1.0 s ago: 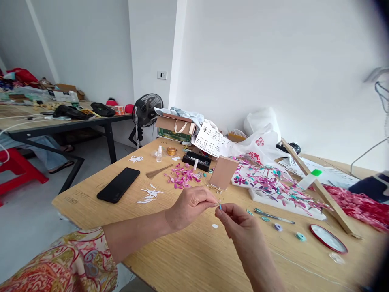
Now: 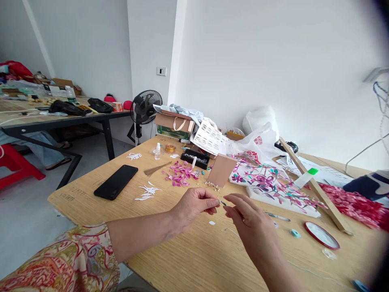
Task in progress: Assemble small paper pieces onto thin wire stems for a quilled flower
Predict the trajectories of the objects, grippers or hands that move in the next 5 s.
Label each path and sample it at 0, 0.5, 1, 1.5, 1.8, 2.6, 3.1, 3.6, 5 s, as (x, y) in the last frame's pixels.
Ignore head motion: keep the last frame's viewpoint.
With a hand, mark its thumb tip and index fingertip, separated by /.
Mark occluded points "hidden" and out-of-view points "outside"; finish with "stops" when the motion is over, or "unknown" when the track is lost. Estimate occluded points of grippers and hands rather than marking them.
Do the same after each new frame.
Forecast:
blue thread-wrapped petal on thin wire: (223, 204) (221, 201) (219, 205) (223, 205) (220, 208) (221, 218) (218, 204) (225, 210) (228, 199)
left hand: (223, 201)/(219, 204) (222, 200)/(217, 203) (218, 205)/(219, 209) (221, 201)/(217, 202) (218, 206)/(219, 210) (220, 217)/(220, 220) (216, 202)/(215, 204) (224, 207)/(220, 208) (228, 195)/(225, 195)
right hand: (230, 206)/(224, 204) (215, 210)/(213, 212) (222, 219)/(217, 229) (220, 217)/(216, 222) (231, 230)/(224, 236) (242, 215)/(235, 218) (220, 234)/(211, 235) (218, 214)/(215, 221) (227, 192)/(224, 197)

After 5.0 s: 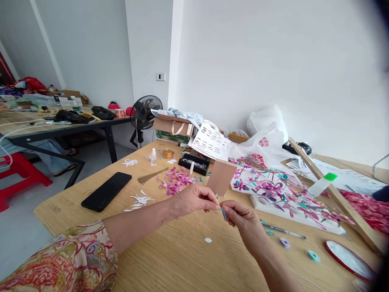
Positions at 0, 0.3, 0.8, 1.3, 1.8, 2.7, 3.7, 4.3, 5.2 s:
blue thread-wrapped petal on thin wire: (223, 213) (212, 195) (223, 207) (221, 223) (212, 199) (214, 212) (219, 223) (212, 210) (212, 205)
left hand: (221, 209)/(219, 209) (210, 194)/(209, 196) (219, 203)/(217, 204) (219, 219)/(220, 222) (210, 198)/(211, 200) (213, 211)/(214, 216) (218, 220)/(217, 223) (212, 209)/(214, 215) (209, 202)/(210, 205)
right hand: (222, 205)/(219, 211) (209, 216)/(205, 221) (219, 208)/(217, 216) (225, 209)/(221, 213) (212, 215)/(207, 220) (219, 214)/(214, 219) (223, 209)/(221, 215) (215, 216)/(211, 222) (211, 215)/(208, 222)

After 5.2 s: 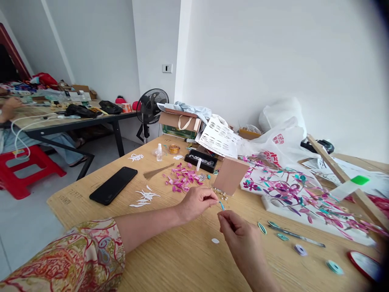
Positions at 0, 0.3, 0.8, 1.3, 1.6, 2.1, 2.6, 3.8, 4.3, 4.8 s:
blue thread-wrapped petal on thin wire: (221, 206) (223, 218) (225, 204) (227, 227) (224, 205) (229, 225) (221, 208) (229, 214) (221, 217) (222, 205)
left hand: (217, 202)/(219, 205) (223, 214)/(224, 217) (222, 202)/(221, 202) (225, 222)/(225, 224) (222, 202)/(220, 202) (228, 221)/(227, 221) (218, 204)/(219, 207) (226, 209)/(226, 210) (221, 212)/(222, 216) (218, 201)/(219, 202)
right hand: (220, 216)/(216, 223) (231, 211)/(227, 217) (222, 214)/(217, 219) (235, 211)/(230, 216) (223, 214)/(219, 219) (234, 210)/(230, 214) (222, 220)/(217, 224) (226, 211)/(223, 217) (230, 215)/(224, 218) (220, 217)/(215, 221)

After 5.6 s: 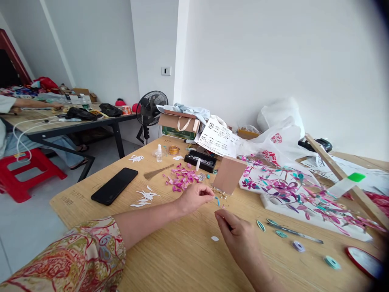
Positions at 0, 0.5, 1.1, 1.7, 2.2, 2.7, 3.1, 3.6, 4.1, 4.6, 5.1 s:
blue thread-wrapped petal on thin wire: (218, 202) (225, 211) (230, 221) (223, 226) (224, 207) (224, 205) (225, 206) (237, 207) (225, 209) stops
left hand: (215, 198)/(215, 199) (223, 208)/(221, 207) (227, 216)/(227, 217) (221, 221)/(223, 225) (220, 203)/(219, 203) (221, 202)/(219, 204) (225, 208)/(224, 210) (204, 209)/(205, 210) (225, 212)/(224, 212) (223, 211)/(223, 213) (220, 208)/(220, 210)
right hand: (218, 216)/(213, 221) (226, 209)/(222, 214) (227, 204)/(228, 212) (226, 215)/(225, 223) (214, 211)/(216, 215) (220, 206)/(221, 204) (225, 207)/(227, 209) (238, 208)/(239, 209) (226, 211)/(226, 213) (225, 212)/(225, 214) (220, 213)/(220, 214)

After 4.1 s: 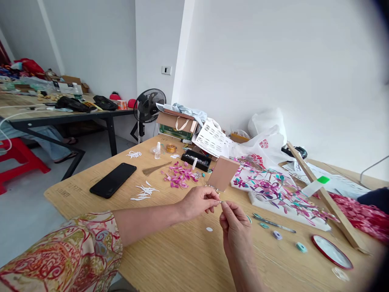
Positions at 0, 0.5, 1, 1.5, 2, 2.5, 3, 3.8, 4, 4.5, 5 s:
blue thread-wrapped petal on thin wire: (221, 202) (220, 203) (221, 204) (212, 213) (213, 203) (219, 208) (221, 221) (217, 211) (215, 217) (217, 211) (224, 220)
left hand: (222, 204)/(221, 205) (220, 203)/(219, 205) (218, 201)/(217, 203) (211, 208)/(212, 214) (210, 199)/(209, 201) (215, 204)/(212, 204) (218, 217)/(216, 215) (214, 208)/(211, 208) (212, 212)/(211, 213) (213, 208)/(211, 208) (220, 217)/(218, 216)
right hand: (223, 203)/(222, 205) (222, 204)/(221, 206) (217, 205)/(217, 207) (218, 208)/(218, 213) (209, 224)/(207, 231) (212, 212)/(210, 221) (221, 205)/(219, 213) (214, 220)/(212, 231) (219, 229)/(214, 237) (214, 225)/(211, 233) (220, 207)/(217, 217)

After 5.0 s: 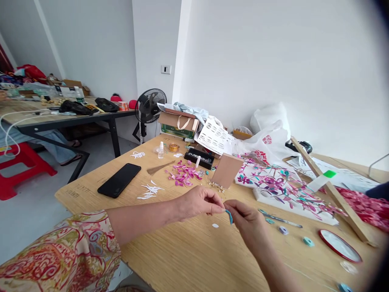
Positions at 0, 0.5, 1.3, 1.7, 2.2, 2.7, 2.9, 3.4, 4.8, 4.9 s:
blue thread-wrapped petal on thin wire: (230, 216) (232, 224) (227, 210) (231, 226) (224, 221) (227, 209) (227, 207) (222, 200) stops
left hand: (227, 212)/(224, 212) (229, 220)/(228, 221) (224, 207)/(221, 207) (227, 222)/(226, 223) (222, 216)/(222, 220) (223, 205)/(221, 206) (224, 202)/(220, 203) (219, 197)/(217, 199) (219, 203)/(221, 204) (219, 203)/(220, 204)
right hand: (225, 204)/(222, 213) (234, 205)/(233, 211) (223, 214)/(223, 227) (232, 208)/(230, 216) (228, 217)/(227, 229) (216, 214)/(218, 223) (217, 213)/(217, 217) (215, 202)/(217, 201) (222, 202)/(222, 204) (222, 202)/(222, 205)

